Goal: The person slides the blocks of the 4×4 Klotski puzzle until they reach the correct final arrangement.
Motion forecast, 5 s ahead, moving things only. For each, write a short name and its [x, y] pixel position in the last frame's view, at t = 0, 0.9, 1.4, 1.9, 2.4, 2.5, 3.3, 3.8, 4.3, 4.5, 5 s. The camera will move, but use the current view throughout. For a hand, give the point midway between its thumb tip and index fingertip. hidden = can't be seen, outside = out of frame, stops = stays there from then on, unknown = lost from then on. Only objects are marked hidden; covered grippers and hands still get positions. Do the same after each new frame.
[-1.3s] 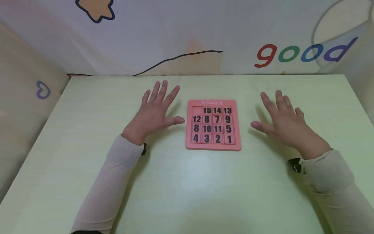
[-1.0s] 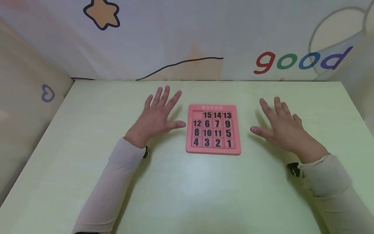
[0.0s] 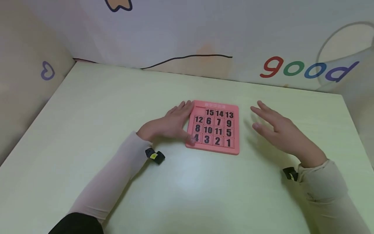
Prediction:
pink number 8 tile: [198, 129] [198, 129] [198, 129] [198, 129] [200, 131] [200, 131] [201, 122] stops
pink number 4 tile: [196, 138] [196, 138] [196, 138] [196, 138] [196, 138] [196, 138] [196, 138] [199, 140] [199, 130] stops
right hand: [249, 117] [207, 129] [207, 122] [208, 124] [211, 138] [210, 138] [208, 132] [205, 147] [206, 140] [213, 143] [214, 150]

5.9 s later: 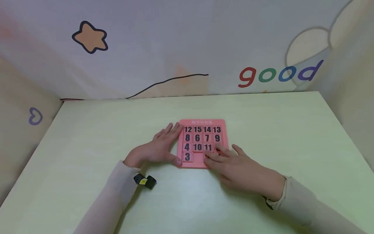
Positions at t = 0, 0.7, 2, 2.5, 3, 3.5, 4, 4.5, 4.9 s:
pink number 2 tile: [208, 157] [197, 157] stops
pink number 5 tile: [218, 147] [218, 147] [218, 147] [218, 147] [219, 148] [219, 158] stops
pink number 9 tile: [217, 138] [217, 138] [217, 138] [217, 138] [217, 138] [217, 138] [218, 138] [218, 139] [219, 148]
right hand: [212, 163] [206, 166] [222, 167] [217, 164] [220, 159] [219, 170] [217, 152] [218, 152] [218, 148]

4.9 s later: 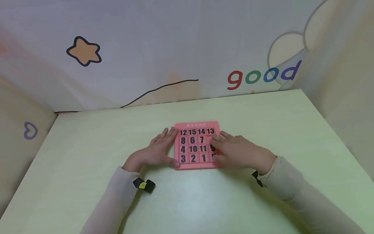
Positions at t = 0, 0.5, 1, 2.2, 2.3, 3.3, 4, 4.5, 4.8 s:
pink number 12 tile: [183, 133] [183, 133] [183, 133] [183, 133] [183, 133] [183, 133] [183, 132] [192, 132] [192, 132]
pink number 14 tile: [201, 131] [201, 131] [201, 131] [202, 131] [207, 131] hidden [210, 130] stops
right hand: [211, 148] [209, 146] [204, 145] [201, 140] [204, 138] [196, 140] [188, 139] [199, 138] [193, 139]

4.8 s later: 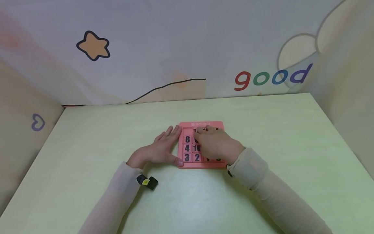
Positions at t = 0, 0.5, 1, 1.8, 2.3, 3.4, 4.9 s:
pink number 8 tile: [188, 139] [188, 136] [188, 131] stops
pink number 4 tile: [187, 148] [187, 148] [187, 148] [188, 148] [187, 138] stops
pink number 3 tile: [187, 158] [187, 158] [187, 158] [187, 158] [187, 158] [187, 152] [187, 147]
pink number 2 tile: [198, 158] [198, 158] [198, 158] [198, 158] [198, 158] hidden [187, 156]
right hand: [198, 139] [190, 144] [191, 142] [191, 154] [192, 147] [194, 159] [192, 162]

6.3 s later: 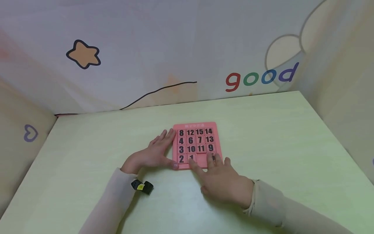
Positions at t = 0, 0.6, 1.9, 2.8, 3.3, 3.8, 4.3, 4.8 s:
pink number 5 tile: [212, 157] [202, 157] stops
pink number 9 tile: [211, 148] [211, 148] [212, 156] stops
pink number 13 tile: [210, 139] [210, 139] [210, 139] [210, 145] stops
pink number 14 tile: [209, 131] [209, 131] [209, 131] [209, 131] [209, 131] [209, 139] stops
pink number 15 tile: [200, 132] [200, 132] [200, 132] [200, 132] [200, 132] [200, 132] [200, 131] [208, 131]
right hand: [196, 170] [188, 174] [212, 167] [208, 155] [205, 141] [205, 154] [197, 143] [205, 141]

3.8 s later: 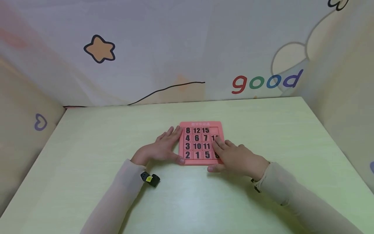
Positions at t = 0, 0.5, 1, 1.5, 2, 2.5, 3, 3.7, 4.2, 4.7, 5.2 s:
pink number 12 tile: [196, 131] [196, 131] [196, 131] [197, 130] [206, 130] hidden hidden [206, 130] stops
pink number 8 tile: [188, 131] [188, 131] [188, 131] [188, 131] [188, 131] [189, 130] [196, 131] stops
pink number 4 tile: [188, 138] [188, 138] [188, 138] [188, 138] [188, 138] [188, 138] [188, 138] [188, 138] [188, 135] [188, 131] [188, 131]
pink number 15 tile: [205, 130] [206, 130] [214, 130] stops
right hand: [210, 152] [203, 141] [211, 140] [195, 138] [205, 139] [191, 135] [195, 137] [195, 140] [194, 141] [194, 137] [196, 152]

